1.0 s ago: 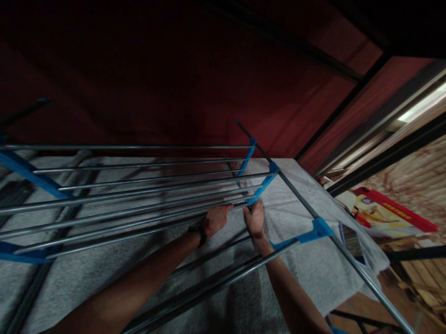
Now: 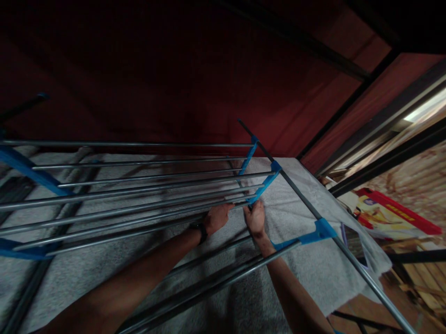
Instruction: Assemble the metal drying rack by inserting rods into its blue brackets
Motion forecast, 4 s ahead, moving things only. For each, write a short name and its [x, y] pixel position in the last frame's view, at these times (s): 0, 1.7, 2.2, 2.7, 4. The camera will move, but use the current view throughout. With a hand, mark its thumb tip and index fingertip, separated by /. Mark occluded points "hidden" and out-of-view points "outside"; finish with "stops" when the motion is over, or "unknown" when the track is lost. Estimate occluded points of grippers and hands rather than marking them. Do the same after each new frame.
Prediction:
metal rod: [159, 225] [172, 229] [173, 230] [173, 230] [177, 241]
left hand: [226, 212]/[236, 208] [198, 230]/[203, 220] unknown
right hand: [247, 206]/[250, 204] [218, 237]/[220, 221] [157, 254]/[148, 239] [178, 268]/[173, 254] [150, 259]/[141, 255]

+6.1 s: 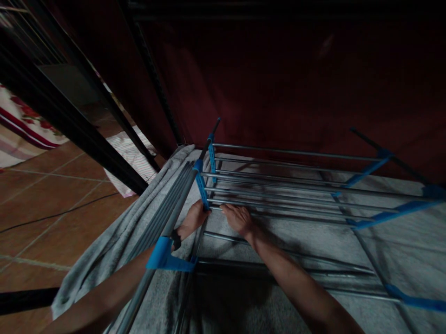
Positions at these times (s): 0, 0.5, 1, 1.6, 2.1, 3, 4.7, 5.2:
metal rod: [277, 216] [277, 216] [278, 217] [276, 216] [277, 216] [277, 216] [269, 210] [269, 210]
metal drying rack with blue brackets: [282, 204] [282, 204] [283, 205] [282, 204] [282, 204] [283, 204] [276, 201] [273, 199]

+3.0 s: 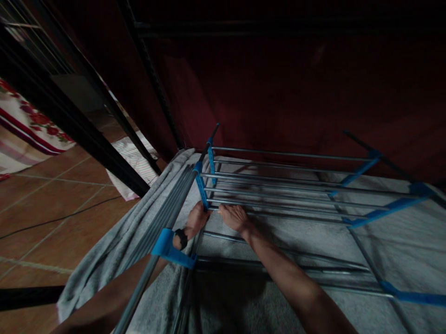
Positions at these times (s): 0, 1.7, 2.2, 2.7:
metal rod: [275, 215] [265, 210] stops
metal drying rack with blue brackets: [280, 204] [273, 201] [271, 199] [268, 197]

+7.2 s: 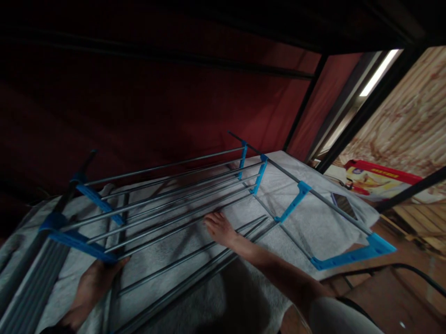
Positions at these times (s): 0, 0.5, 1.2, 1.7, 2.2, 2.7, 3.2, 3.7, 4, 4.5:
metal rod: [194, 223] [197, 219] [197, 219] [197, 219] [197, 219] [197, 219] [185, 227] stops
metal drying rack with blue brackets: hidden [200, 204] [201, 200] [198, 204] [194, 209] [190, 214] [197, 209] stops
right hand: [207, 227]/[202, 226] [256, 201]/[257, 195] stops

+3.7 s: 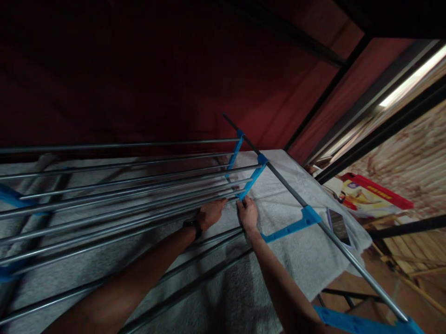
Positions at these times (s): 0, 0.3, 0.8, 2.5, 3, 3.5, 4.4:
metal rod: [143, 229] [143, 230] [142, 229] [138, 227] [164, 222] [165, 225] [175, 223]
metal drying rack with blue brackets: [164, 206] [164, 207] [164, 206] [163, 207] [165, 207] [170, 208] [177, 205]
left hand: [222, 207]/[228, 204] [223, 207]/[229, 203] [224, 207]/[228, 203] [221, 206]/[228, 202] [219, 213]/[220, 208] [160, 240]/[164, 226] [6, 297]/[5, 291]
right hand: [240, 202]/[240, 202] [240, 202]/[240, 201] [240, 202]/[240, 200] [238, 202]/[240, 202] [237, 206]/[241, 208] [231, 220]/[235, 208] [99, 255]/[92, 255]

